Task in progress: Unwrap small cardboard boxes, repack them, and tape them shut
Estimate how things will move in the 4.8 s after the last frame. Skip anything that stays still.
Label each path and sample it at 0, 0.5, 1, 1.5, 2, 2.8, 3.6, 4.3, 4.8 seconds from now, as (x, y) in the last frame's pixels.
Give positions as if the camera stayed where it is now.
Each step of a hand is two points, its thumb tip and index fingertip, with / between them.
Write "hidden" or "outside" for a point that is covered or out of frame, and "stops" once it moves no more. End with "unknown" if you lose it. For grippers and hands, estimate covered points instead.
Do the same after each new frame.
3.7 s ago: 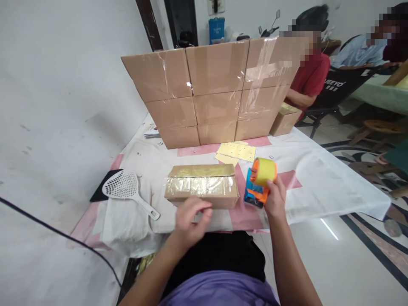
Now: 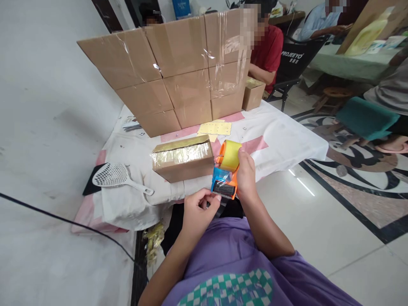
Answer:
orange and blue tape dispenser: (227, 169) (225, 170) (226, 171) (227, 170) (226, 172) (239, 147) (224, 138) stops
left hand: (218, 196)/(216, 204) (216, 196)/(213, 204) (222, 199)/(215, 206) (223, 199)/(213, 205) (216, 194)/(213, 209) (203, 193)/(213, 198) (197, 184)/(195, 177) (179, 177)/(173, 163) (186, 173)/(182, 160)
right hand: (243, 146)/(226, 149) (240, 148)/(225, 154) (240, 148)/(225, 152) (241, 148)/(227, 154) (239, 149)/(226, 154) (250, 133)/(239, 136) (195, 177)/(198, 182) (168, 134)/(174, 138) (188, 130)/(192, 129)

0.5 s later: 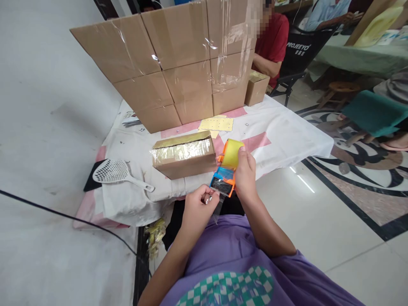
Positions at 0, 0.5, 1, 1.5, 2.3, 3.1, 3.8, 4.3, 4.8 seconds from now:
orange and blue tape dispenser: (228, 167) (228, 169) (230, 168) (228, 170) (242, 144) (227, 134) stops
left hand: (218, 194)/(214, 202) (224, 197)/(217, 204) (225, 197)/(215, 203) (218, 193)/(214, 207) (204, 191)/(214, 196) (199, 182)/(196, 175) (180, 174)/(173, 160) (187, 171)/(183, 156) (185, 171)/(188, 160)
right hand: (244, 145)/(227, 151) (244, 145)/(227, 149) (245, 145)/(230, 151) (242, 146)/(228, 151) (253, 130)/(242, 132) (196, 175)/(199, 180) (168, 130)/(175, 135) (189, 126)/(193, 125) (204, 175)/(207, 139)

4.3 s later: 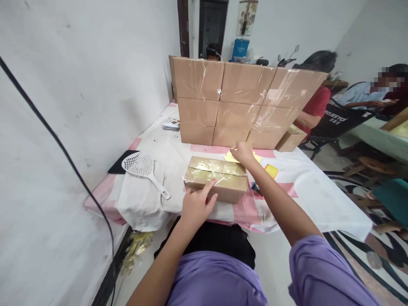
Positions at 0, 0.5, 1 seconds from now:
small cardboard box with yellow tape: (216, 178) (215, 180) (286, 166)
left hand: (214, 195)/(214, 180) (212, 195)/(218, 185) (259, 175)/(264, 161)
right hand: (226, 153)/(231, 154) (230, 207)/(243, 172) (294, 187)/(326, 172)

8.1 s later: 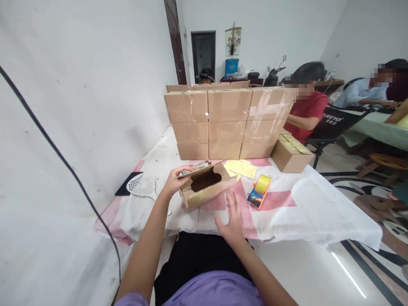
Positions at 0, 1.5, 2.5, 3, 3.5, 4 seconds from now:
open cardboard box with torn tape: (207, 184) (205, 183) (207, 186) (209, 189) (206, 201) (209, 206)
white and red printed packet: (193, 169) (170, 161) (208, 185) (205, 221) stops
left hand: (194, 175)/(194, 172) (173, 169)/(169, 156) (204, 195)/(212, 185) (197, 182)/(198, 175) (198, 193)/(199, 193) (205, 208)/(199, 216)
right hand: (218, 211)/(230, 190) (225, 193)/(226, 188) (226, 207)/(220, 199) (228, 205)/(226, 198) (214, 206)/(213, 203) (208, 214)/(212, 216)

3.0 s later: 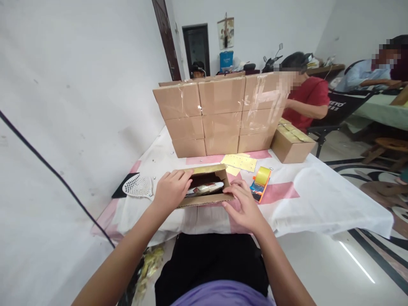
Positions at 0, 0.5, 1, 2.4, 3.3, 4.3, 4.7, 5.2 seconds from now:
open cardboard box with torn tape: (204, 186) (201, 198) (203, 204) (216, 197) (215, 204) (209, 209) stops
left hand: (191, 179)/(193, 172) (192, 191)/(193, 191) (199, 207)/(193, 215) (228, 192)/(217, 196) (238, 195)/(231, 203) (235, 201)/(229, 212) (228, 194)/(221, 203) (216, 186)/(208, 197)
right hand: (224, 201)/(223, 194) (209, 203)/(209, 201) (203, 213)/(209, 214) (220, 200)/(238, 180) (237, 192)/(240, 179) (230, 197)/(221, 198) (222, 206)/(220, 193) (218, 201)/(227, 181)

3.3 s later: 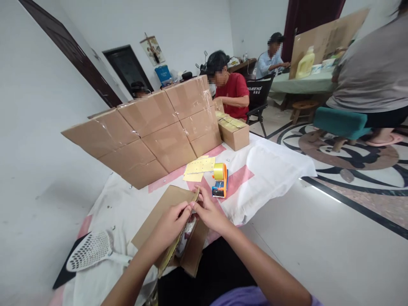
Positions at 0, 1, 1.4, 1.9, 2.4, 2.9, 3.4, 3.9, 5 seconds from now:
open cardboard box with torn tape: (171, 229) (166, 239) (165, 237) (165, 238) (163, 238) (160, 238) (164, 235) (161, 248) (159, 271)
left hand: (192, 207)/(189, 217) (190, 214)/(189, 229) (181, 212)/(178, 223) (166, 209)/(161, 225) (178, 215)/(170, 226) (179, 215)/(172, 228) (168, 214)/(161, 228) (171, 226)/(161, 244) (165, 259)/(160, 285)
right hand: (191, 203)/(193, 187) (185, 213)/(181, 216) (182, 225)/(181, 210) (175, 224)/(182, 196) (175, 222)/(178, 197) (178, 219)/(176, 198) (194, 206)/(191, 192) (177, 213)/(176, 208) (168, 271)/(179, 257)

